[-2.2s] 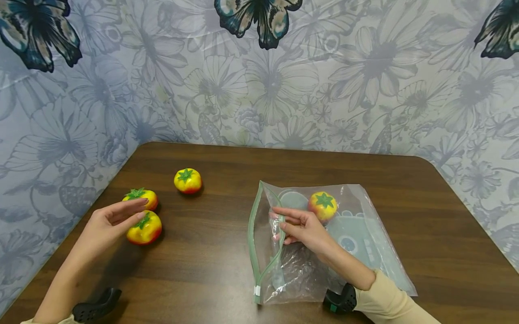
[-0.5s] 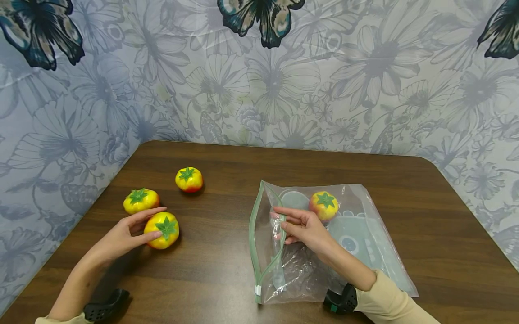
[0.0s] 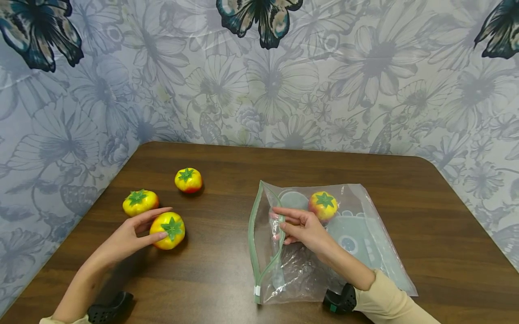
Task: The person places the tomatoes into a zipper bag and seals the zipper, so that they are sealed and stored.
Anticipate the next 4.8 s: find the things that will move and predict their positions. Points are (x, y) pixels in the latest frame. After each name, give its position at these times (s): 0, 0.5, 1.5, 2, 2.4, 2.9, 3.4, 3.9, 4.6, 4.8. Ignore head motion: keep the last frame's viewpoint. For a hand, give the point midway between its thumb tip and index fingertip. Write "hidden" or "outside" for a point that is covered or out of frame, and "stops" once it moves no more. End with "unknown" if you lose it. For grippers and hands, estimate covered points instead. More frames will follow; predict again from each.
yellow-red tomato: (167, 230) (178, 231) (216, 236) (232, 232) (243, 232) (249, 232) (256, 237) (257, 235) (264, 233) (265, 233)
left hand: (165, 222) (177, 222) (216, 228) (232, 224) (245, 224) (251, 224) (258, 231) stops

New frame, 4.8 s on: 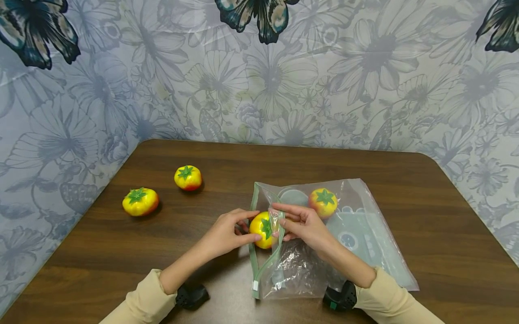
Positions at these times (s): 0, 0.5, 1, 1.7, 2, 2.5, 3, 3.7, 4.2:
yellow-red tomato: (264, 230) (265, 230) (264, 230) (266, 229) (268, 229) (274, 229) (278, 228) (285, 231) (287, 231)
left hand: (260, 227) (260, 227) (259, 228) (262, 226) (264, 225) (266, 226) (272, 226) stops

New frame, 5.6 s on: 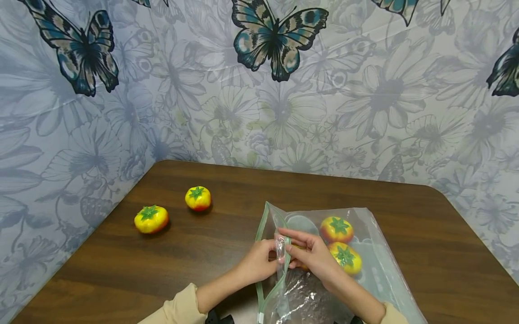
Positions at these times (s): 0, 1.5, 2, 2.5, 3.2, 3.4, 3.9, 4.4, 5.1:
yellow-red tomato: (198, 199) (198, 199) (198, 199) (198, 199) (207, 201) (209, 203) (215, 207) (228, 213) (243, 229)
left hand: (287, 261) (214, 199) (194, 188) (199, 196) (208, 199) (209, 200) (217, 205) (231, 212) (246, 228)

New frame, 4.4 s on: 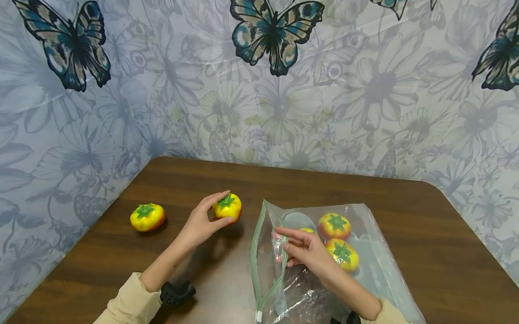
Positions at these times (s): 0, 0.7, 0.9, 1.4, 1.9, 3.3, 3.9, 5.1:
yellow-red tomato: (304, 243) (304, 243) (304, 243) (304, 243) (304, 243) (304, 243) (304, 243) (317, 231)
yellow-red tomato: (227, 208) (242, 224) (244, 228) (255, 238) (257, 246) (271, 252) (275, 252) (295, 253)
left hand: (230, 207) (246, 223) (247, 227) (257, 238) (260, 248) (273, 252) (261, 252) (283, 252)

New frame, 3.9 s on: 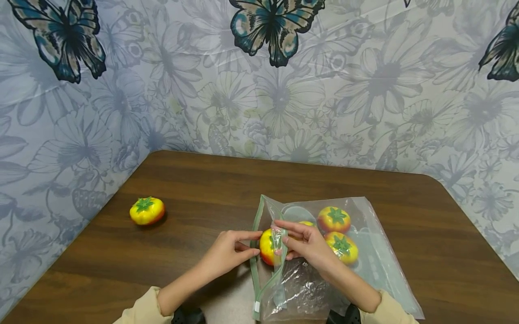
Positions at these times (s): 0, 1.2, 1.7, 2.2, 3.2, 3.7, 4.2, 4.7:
yellow-red tomato: (304, 236) (317, 225) (321, 223) (321, 221) stops
yellow-red tomato: (274, 247) (295, 247) (301, 247) (303, 247) stops
left hand: (261, 246) (283, 246) (283, 248) unknown

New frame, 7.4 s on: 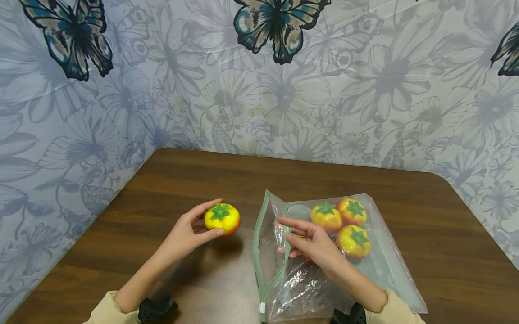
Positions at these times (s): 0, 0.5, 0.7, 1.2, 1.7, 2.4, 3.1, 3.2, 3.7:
yellow-red tomato: (309, 246) (309, 246) (309, 246) (309, 246) (309, 246) (309, 246) (316, 244) (317, 243) (335, 247)
yellow-red tomato: (222, 220) (249, 239) (255, 243) (263, 248) (270, 253) (275, 250) (285, 251) (288, 252) (301, 256)
left hand: (221, 218) (248, 236) (255, 241) (265, 246) (272, 247) (257, 247) (272, 250) (273, 251) (284, 254)

